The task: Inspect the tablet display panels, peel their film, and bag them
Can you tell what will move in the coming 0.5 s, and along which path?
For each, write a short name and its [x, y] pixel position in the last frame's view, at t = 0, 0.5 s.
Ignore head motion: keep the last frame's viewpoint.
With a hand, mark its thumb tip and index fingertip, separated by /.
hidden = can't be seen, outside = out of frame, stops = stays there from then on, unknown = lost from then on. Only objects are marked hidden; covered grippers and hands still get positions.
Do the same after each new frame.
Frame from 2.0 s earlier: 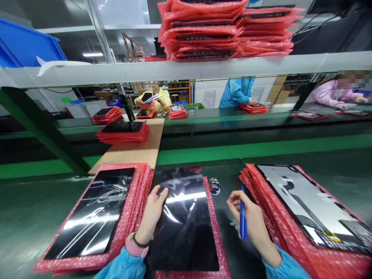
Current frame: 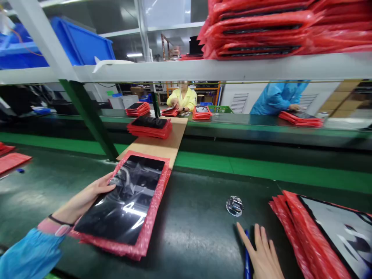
pink bubble wrap bag: [124, 202] [113, 203]
blue pen: [247, 257] [237, 244]
left hand: [120, 185]/[124, 172] [109, 182]/[114, 170]
right hand: [263, 263]/[241, 231] [210, 239]/[204, 217]

